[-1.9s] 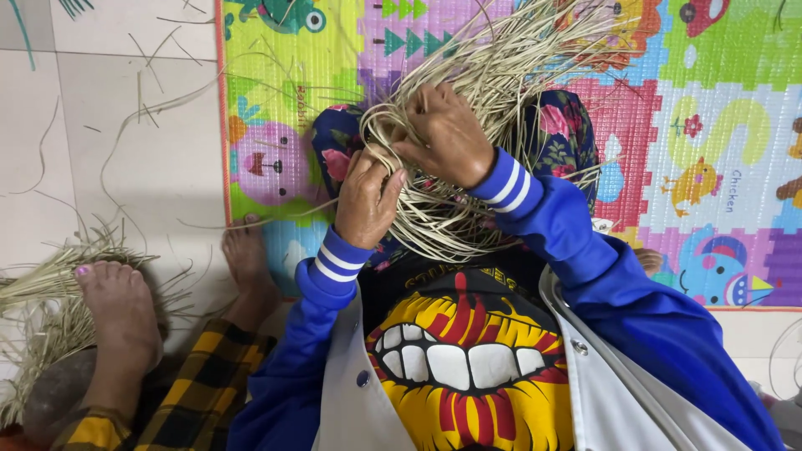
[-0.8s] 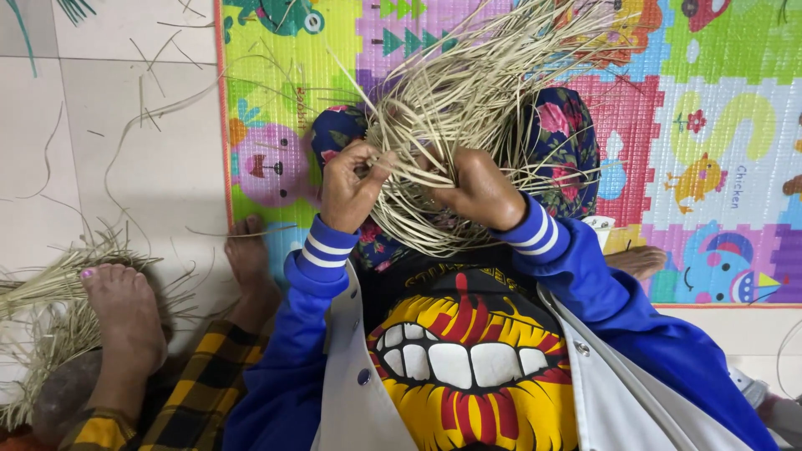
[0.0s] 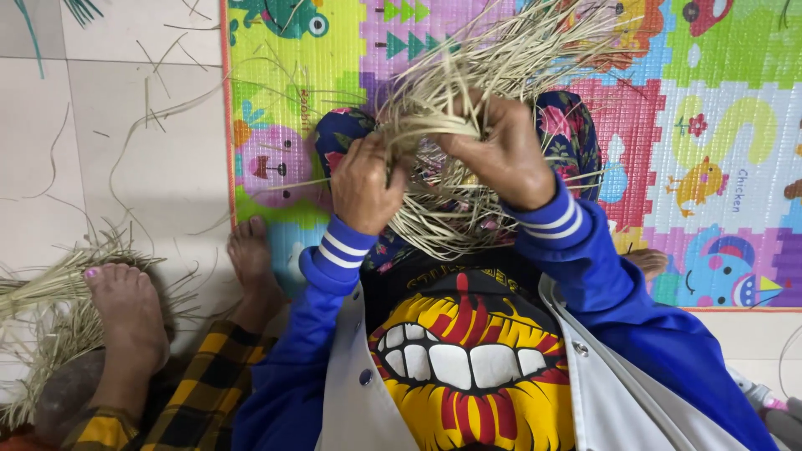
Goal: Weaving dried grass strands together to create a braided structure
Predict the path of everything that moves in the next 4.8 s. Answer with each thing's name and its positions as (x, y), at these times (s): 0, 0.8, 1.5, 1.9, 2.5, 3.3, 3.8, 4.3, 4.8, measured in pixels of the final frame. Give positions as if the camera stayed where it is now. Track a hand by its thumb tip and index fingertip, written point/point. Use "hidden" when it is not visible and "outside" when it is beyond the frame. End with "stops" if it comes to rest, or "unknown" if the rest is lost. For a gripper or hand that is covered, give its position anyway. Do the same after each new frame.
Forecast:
left hand: (403, 158)/(392, 169) (379, 153)/(369, 155) (374, 149)/(367, 151) (375, 145)/(369, 144) (60, 41)/(78, 49) (375, 170)/(373, 169) (374, 169)/(370, 160) (385, 173)/(387, 167) (383, 175)/(385, 161)
right hand: (424, 133)/(435, 128) (415, 170)/(403, 146) (382, 198)/(394, 157) (385, 199)/(403, 167) (397, 191)/(415, 191) (393, 199)/(413, 189) (401, 177)/(412, 156) (385, 175)/(385, 152) (389, 189)/(391, 185)

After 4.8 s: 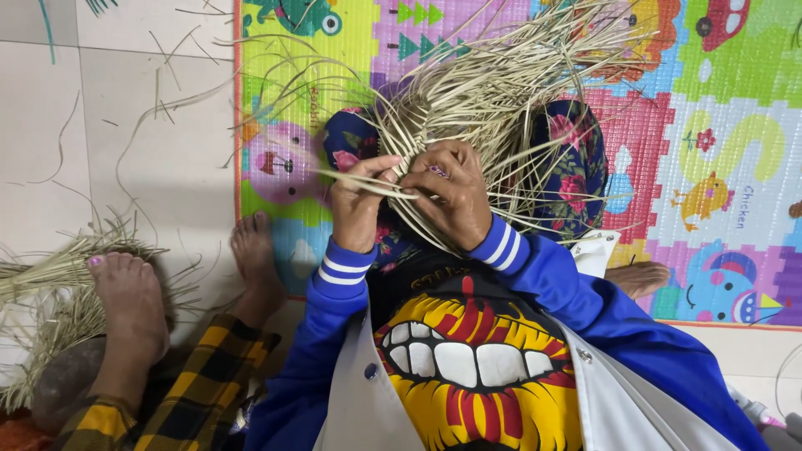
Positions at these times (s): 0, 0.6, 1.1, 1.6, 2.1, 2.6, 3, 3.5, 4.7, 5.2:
partly woven dried grass piece with long loose strands: (457, 128) (454, 136) (457, 135) (454, 125) (451, 123) (450, 122) (454, 131) (453, 127) (467, 123) (471, 119)
left hand: (394, 174)/(397, 160) (373, 159)/(349, 139) (386, 174)/(369, 148) (399, 175)/(381, 151) (405, 168)/(391, 151) (382, 165)/(377, 155) (395, 175)/(391, 159) (355, 142)/(361, 146) (396, 150)/(389, 153) (399, 163)/(380, 160)
right hand: (401, 188)/(403, 184) (490, 195)/(481, 197) (610, 175)/(607, 160) (402, 209)/(425, 169) (415, 182)/(425, 164) (601, 236)/(592, 199) (467, 286)/(458, 200) (380, 214)/(377, 160) (399, 140)/(395, 135) (406, 149)/(395, 155)

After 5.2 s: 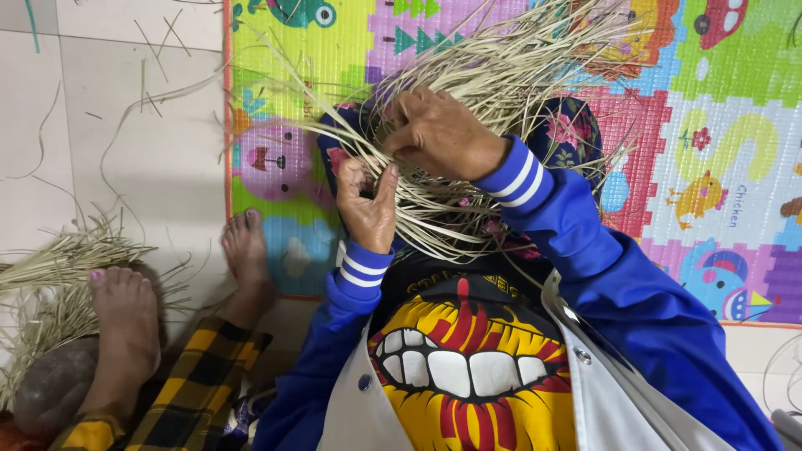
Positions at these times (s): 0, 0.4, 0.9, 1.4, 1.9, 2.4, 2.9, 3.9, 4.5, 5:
partly woven dried grass piece with long loose strands: (470, 119) (465, 121) (465, 122) (466, 121) (469, 125) (475, 119) (479, 123) (478, 136) (471, 125) (482, 118)
left hand: (396, 164)/(377, 161) (406, 169)/(400, 158) (404, 161)/(394, 160) (393, 168)/(383, 154) (398, 156)/(394, 156) (400, 151)/(402, 146) (406, 153)/(407, 150) (428, 155)/(427, 145) (378, 189)/(381, 177) (383, 178)/(378, 175)
right hand: (403, 149)/(391, 155) (399, 152)/(399, 148) (397, 149)/(398, 144) (387, 155)/(372, 151) (382, 160)/(387, 133) (400, 143)/(403, 139) (398, 151)/(404, 145) (299, 266)/(292, 255) (407, 144)/(413, 139) (409, 156)/(416, 136)

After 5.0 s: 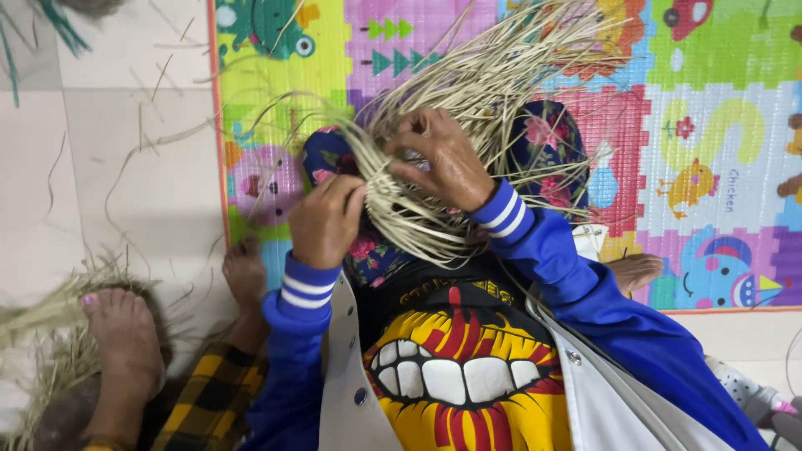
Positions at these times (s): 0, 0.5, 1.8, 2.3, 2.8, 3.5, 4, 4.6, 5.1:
partly woven dried grass piece with long loose strands: (454, 128) (464, 133) (496, 175) (503, 165) (470, 154) (469, 142) (469, 126) (450, 126) (451, 125)
left hand: (366, 195)/(361, 192) (358, 225)/(355, 199) (318, 152)/(291, 138) (357, 121)/(335, 103) (238, 246)/(241, 237) (386, 155)/(379, 135) (363, 120)/(371, 110) (336, 114)/(341, 104) (367, 130)/(373, 121)
right hand: (388, 171)/(392, 152) (402, 241)/(429, 139) (432, 115)/(436, 137) (484, 60)/(466, 109) (479, 53)/(463, 94) (494, 43)/(485, 38) (416, 145)/(427, 126) (471, 210)/(481, 196) (462, 178)/(464, 180)

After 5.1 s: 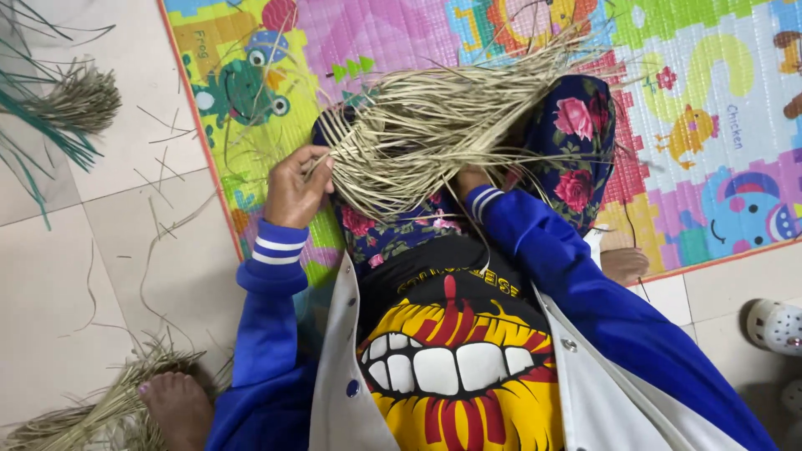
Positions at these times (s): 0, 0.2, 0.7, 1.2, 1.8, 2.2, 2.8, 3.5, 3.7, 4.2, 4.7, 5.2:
partly woven dried grass piece with long loose strands: (424, 132) (416, 123) (425, 118) (426, 123) (406, 117) (396, 121) (397, 126) (393, 122) (393, 121) (397, 123) (397, 122) (405, 120)
left hand: (327, 161)/(331, 151) (320, 154)/(321, 144) (331, 156)/(334, 146) (330, 168)/(328, 156) (317, 172)/(316, 169) (318, 174)/(321, 167) (320, 179)/(329, 173) (320, 177)/(327, 168) (326, 177)/(331, 169) (335, 179)/(341, 169) (345, 181)/(346, 173) (345, 182)/(346, 174)
right hand: (458, 177)/(461, 178) (477, 171)/(481, 179) (462, 163)/(449, 166) (432, 188)/(435, 168) (362, 171)/(357, 146) unknown

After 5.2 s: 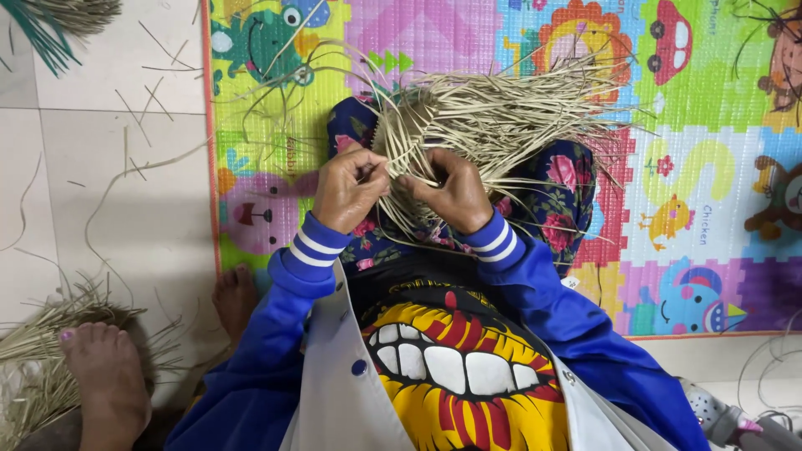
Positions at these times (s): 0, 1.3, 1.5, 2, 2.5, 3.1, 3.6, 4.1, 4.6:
partly woven dried grass piece with long loose strands: (466, 132) (471, 135) (461, 139) (490, 139) (484, 133) (491, 131) (476, 134) stops
left hand: (386, 172)/(388, 164) (384, 161)/(383, 167) (372, 146)/(367, 157) (411, 165)/(407, 171) (391, 163)/(392, 162) (414, 169)/(413, 176) (400, 170)/(411, 168) (405, 171)/(413, 159) (406, 170)/(415, 161)
right hand: (405, 183)/(416, 174) (458, 216)/(455, 198) (553, 252)/(551, 239) (460, 191)/(452, 171) (418, 169)/(418, 164) (452, 178)/(445, 168) (431, 187)/(435, 181) (432, 168)/(436, 169) (421, 173)/(427, 161)

